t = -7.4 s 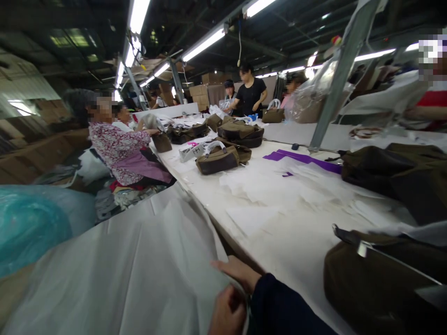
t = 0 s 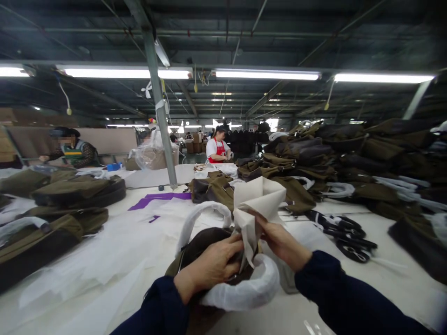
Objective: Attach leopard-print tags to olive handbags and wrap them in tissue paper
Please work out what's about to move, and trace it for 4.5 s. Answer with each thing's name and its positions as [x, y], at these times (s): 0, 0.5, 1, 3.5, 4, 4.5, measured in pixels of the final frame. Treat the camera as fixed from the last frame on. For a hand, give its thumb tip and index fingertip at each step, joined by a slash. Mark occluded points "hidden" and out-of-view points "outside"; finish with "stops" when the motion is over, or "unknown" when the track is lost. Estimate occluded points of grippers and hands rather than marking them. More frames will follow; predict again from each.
olive handbag with white-wrapped handles: [213, 270] [211, 274] [211, 286] [213, 275] [221, 274] [216, 282]
large sheet of stuffing paper: [255, 212] [245, 248] [223, 243] hidden hidden hidden
left hand: [240, 265]/[259, 255] [227, 242]/[235, 235] [215, 239]/[225, 229] [152, 277]/[154, 262] [169, 250]/[185, 238] [168, 230]/[188, 229]
right hand: [251, 215]/[244, 217] [242, 242]/[235, 232] [234, 254]/[231, 259] unknown

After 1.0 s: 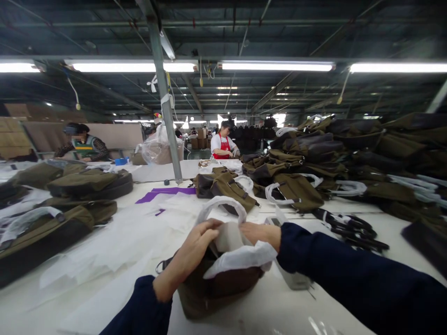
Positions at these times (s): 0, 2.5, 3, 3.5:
olive handbag with white-wrapped handles: [217, 279] [218, 269] [227, 268] [222, 275]
left hand: [222, 234]/[232, 225] [160, 268]/[161, 253] [176, 243]/[191, 232] [175, 223]/[194, 223]

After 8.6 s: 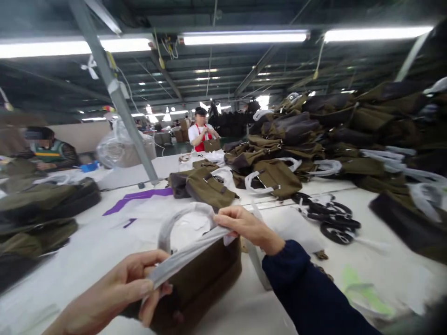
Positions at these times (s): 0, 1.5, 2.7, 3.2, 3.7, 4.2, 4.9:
olive handbag with white-wrapped handles: [199, 284] [191, 277] [153, 298] [131, 306] [126, 307] [120, 309] outside
narrow white tissue strip: hidden hidden hidden [208, 264] [208, 264] [196, 236] [158, 267]
left hand: [152, 282]/[173, 272] [164, 216]/[171, 211] [146, 201]/[143, 222] [113, 221]/[101, 245] unknown
right hand: [216, 215]/[224, 226] [197, 226]/[187, 206] [219, 226]/[216, 219] [219, 259]/[216, 256] [215, 244]/[212, 242] [204, 239]/[199, 241] [147, 259]/[145, 260]

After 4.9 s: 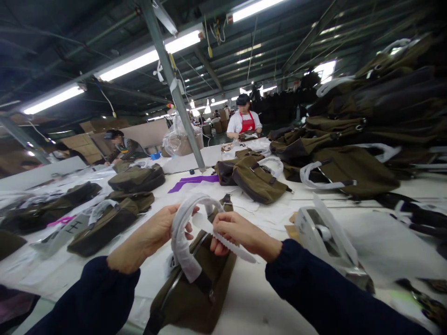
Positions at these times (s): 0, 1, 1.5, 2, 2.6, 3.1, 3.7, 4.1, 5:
olive handbag with white-wrapped handles: [196, 284] [190, 287] [192, 292] [192, 295] [186, 301] [188, 294] [188, 296] [186, 298] [189, 301]
narrow white tissue strip: [227, 242] [180, 200] [192, 209] [197, 207] [191, 211] [191, 207] [181, 206] [186, 197] [198, 212]
left hand: [194, 218]/[199, 213] [184, 200]/[182, 206] [196, 205]/[192, 212] [202, 212]/[194, 219] [197, 215]/[186, 225] [195, 206]/[188, 205] [177, 190]/[170, 211] [187, 196]/[181, 214] [202, 224]/[210, 208]
right hand: [215, 233]/[214, 233] [193, 206]/[198, 199] [200, 211]/[210, 222] [202, 214]/[211, 229] [198, 213]/[202, 230] [194, 211]/[205, 213] [199, 212]/[204, 221] [194, 205]/[204, 219] [193, 201]/[188, 221]

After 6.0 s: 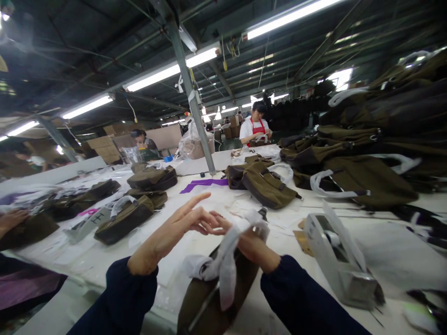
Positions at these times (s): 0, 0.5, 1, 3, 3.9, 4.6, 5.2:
olive handbag with white-wrapped handles: [232, 287] [253, 292] [243, 286] [129, 160] [129, 160] hidden hidden
left hand: [204, 207]/[212, 197] [216, 253]/[221, 249] [285, 328]/[283, 293] [153, 200]/[156, 206] [250, 246]/[244, 233] [243, 243]/[244, 234] unknown

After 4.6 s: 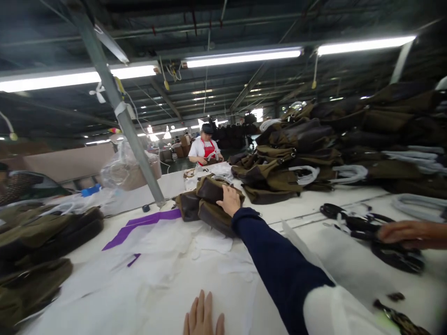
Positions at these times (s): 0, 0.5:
right hand: [219, 200]/[224, 186] [216, 190]/[217, 189]

